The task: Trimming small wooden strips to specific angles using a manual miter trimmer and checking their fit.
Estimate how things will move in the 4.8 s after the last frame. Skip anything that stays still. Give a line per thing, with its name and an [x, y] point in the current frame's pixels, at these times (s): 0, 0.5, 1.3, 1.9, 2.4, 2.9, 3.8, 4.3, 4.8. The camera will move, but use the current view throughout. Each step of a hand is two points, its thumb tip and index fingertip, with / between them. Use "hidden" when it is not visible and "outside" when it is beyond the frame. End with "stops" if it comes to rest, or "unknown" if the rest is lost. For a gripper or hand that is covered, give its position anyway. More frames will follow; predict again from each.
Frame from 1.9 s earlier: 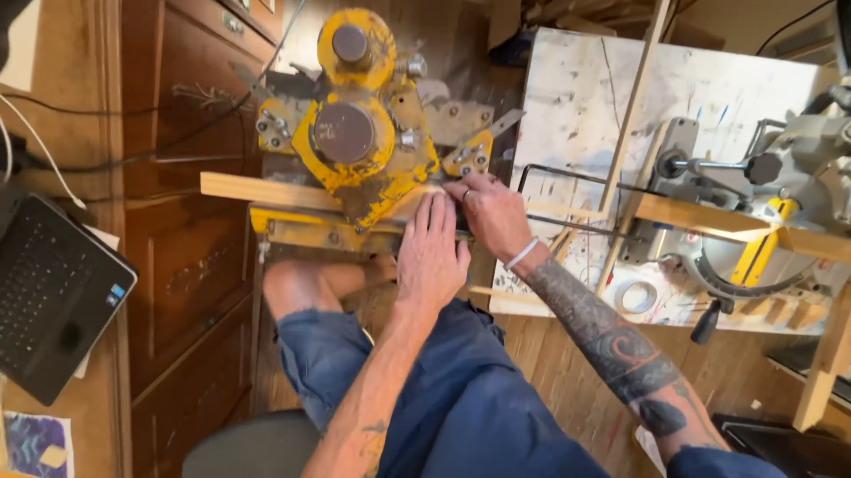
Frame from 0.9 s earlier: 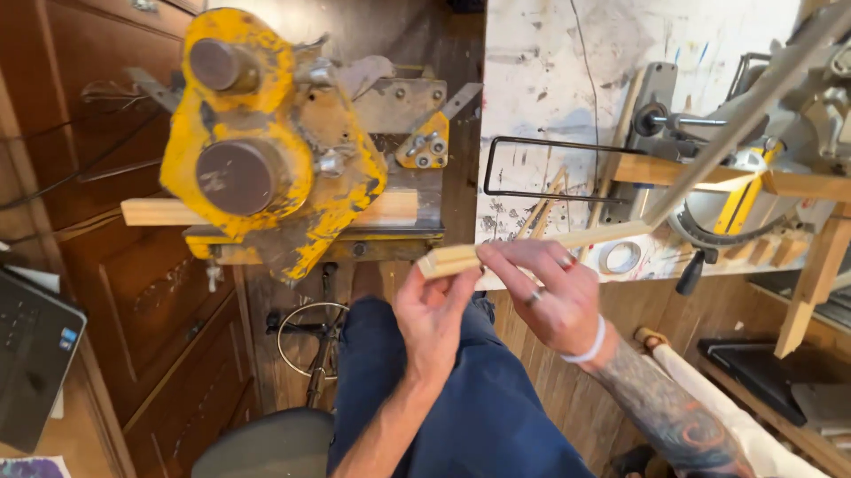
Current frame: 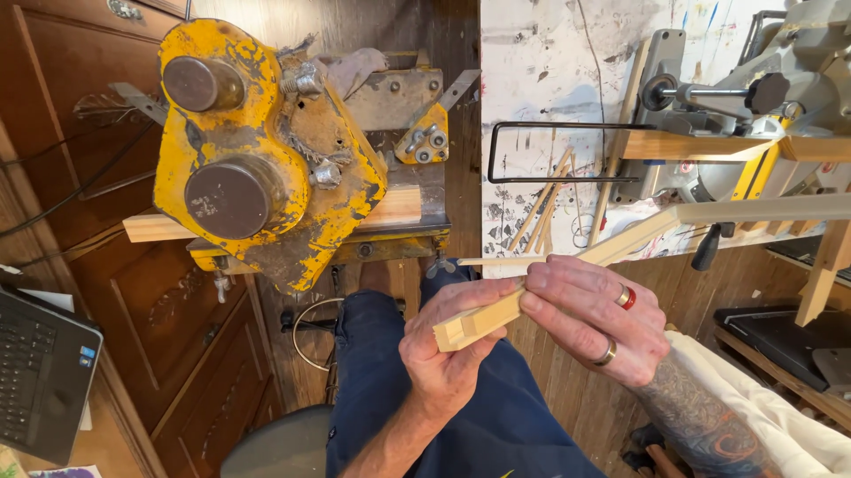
L-shaped wooden frame strip: [669, 216] [674, 212] [680, 231] [620, 207] [581, 173] stops
left hand: [495, 333]/[501, 297] [497, 335]/[498, 303] [478, 306]/[487, 276] [450, 238]/[433, 211] [440, 240]/[415, 189] [438, 243]/[406, 185] stops
right hand: [546, 320]/[523, 299] [541, 318]/[534, 298] [514, 297]/[504, 284] [463, 195]/[447, 187] [428, 184]/[411, 181] [423, 181]/[407, 176] stops

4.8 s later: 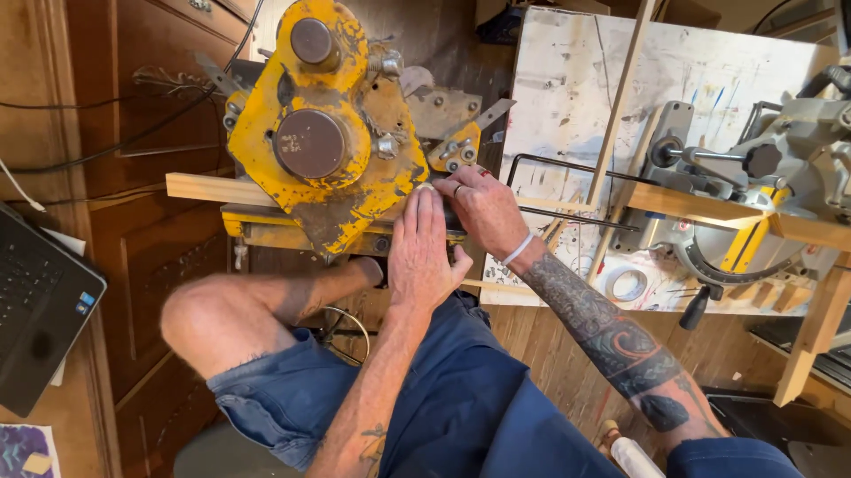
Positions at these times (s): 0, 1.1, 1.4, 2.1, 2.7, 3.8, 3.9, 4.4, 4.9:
L-shaped wooden frame strip: [590, 207] [697, 234] [712, 232] [746, 239] [772, 252] [737, 271] [698, 262] [612, 210] [597, 206]
left hand: [457, 253]/[436, 192] [537, 308]/[539, 286] [540, 327]/[545, 301] [550, 335]/[547, 312] [542, 324]/[538, 303] [514, 259]/[514, 243] [498, 242]/[493, 225] [468, 237]/[461, 198] [459, 241]/[447, 190]
right hand: [448, 192]/[436, 189] [563, 309]/[555, 292] [575, 324]/[560, 310] [599, 327]/[587, 311] [586, 326]/[574, 305] [560, 262]/[538, 245] [537, 242]/[519, 227] [475, 193]/[456, 182] [458, 194]/[443, 185]

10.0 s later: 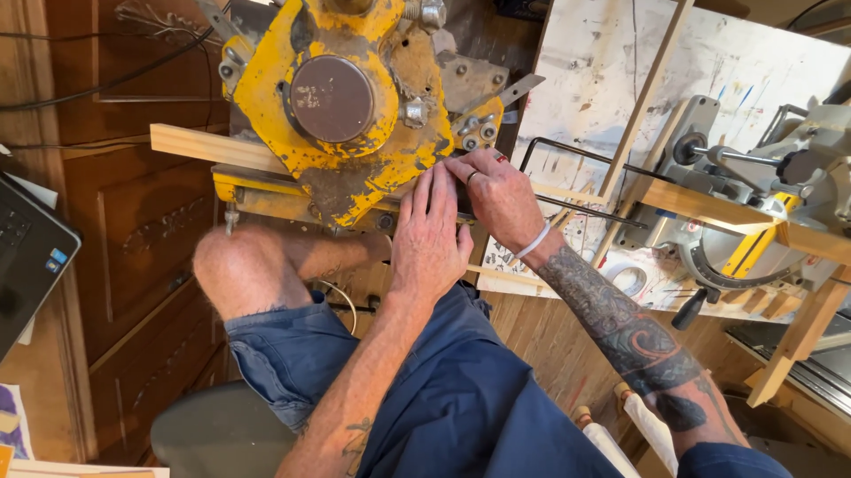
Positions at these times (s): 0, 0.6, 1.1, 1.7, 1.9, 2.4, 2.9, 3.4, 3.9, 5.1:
L-shaped wooden frame strip: [602, 199] [602, 199] [602, 199] [605, 201] [605, 201] [661, 227] [723, 244] [725, 242] [653, 224] [612, 198]
left hand: [464, 229]/[450, 174] [464, 228]/[450, 174] [464, 228]/[450, 173] [467, 230]/[450, 173] [466, 230]/[449, 172] [499, 270]/[465, 246] [536, 324]/[536, 299] [527, 304]/[530, 282] [481, 226]/[478, 207] [478, 225]/[465, 174]
right hand: [463, 175]/[447, 166] [465, 175]/[447, 164] [465, 174]/[446, 163] [463, 171]/[448, 165] [462, 172]/[446, 164] [525, 233]/[500, 219] [567, 319]/[557, 304] [555, 292]/[551, 283] [518, 218]/[498, 209] [474, 173]/[458, 168]

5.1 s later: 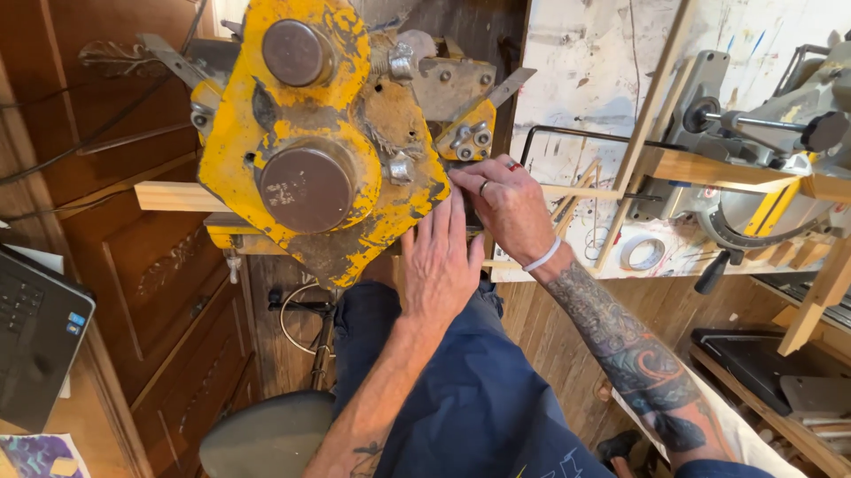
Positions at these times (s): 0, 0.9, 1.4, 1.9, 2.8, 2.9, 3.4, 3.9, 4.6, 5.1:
L-shaped wooden frame strip: [618, 194] [614, 188] [605, 193] [607, 194] [608, 191] [612, 192] [615, 195] [690, 231] [683, 224] [672, 217]
left hand: [480, 236]/[459, 186] [463, 243]/[451, 185] [464, 241]/[447, 186] [464, 241]/[447, 187] [464, 242]/[447, 185] [465, 243]/[448, 187] [467, 243]/[451, 189] [515, 283]/[474, 244] [517, 279]/[497, 248] [482, 237]/[468, 210]
right hand: [468, 183]/[451, 179] [457, 180]/[443, 181] [458, 178]/[454, 183] [457, 179]/[447, 183] [456, 179]/[442, 177] [458, 178]/[441, 178] [456, 182]/[444, 180] [535, 264]/[515, 269] [546, 265]/[532, 269] [525, 228]/[505, 227]

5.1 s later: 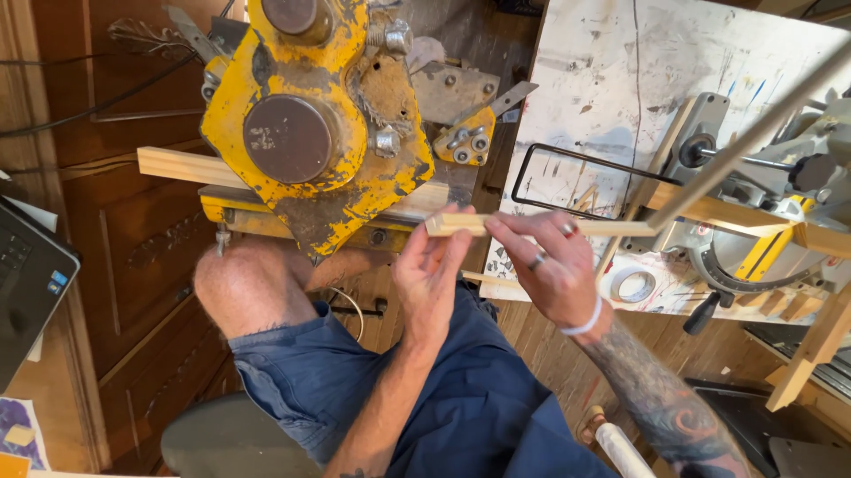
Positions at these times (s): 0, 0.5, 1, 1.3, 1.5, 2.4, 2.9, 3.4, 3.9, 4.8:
L-shaped wooden frame strip: [652, 230] [605, 211] [600, 207] stops
left hand: [466, 235]/[456, 208] [463, 228]/[447, 189] [467, 238]/[443, 184] stops
right hand: [508, 229]/[488, 224] [461, 184]/[445, 177] [455, 184]/[441, 180] [454, 185]/[439, 180] [454, 184]/[439, 178] [449, 182]/[437, 176] stops

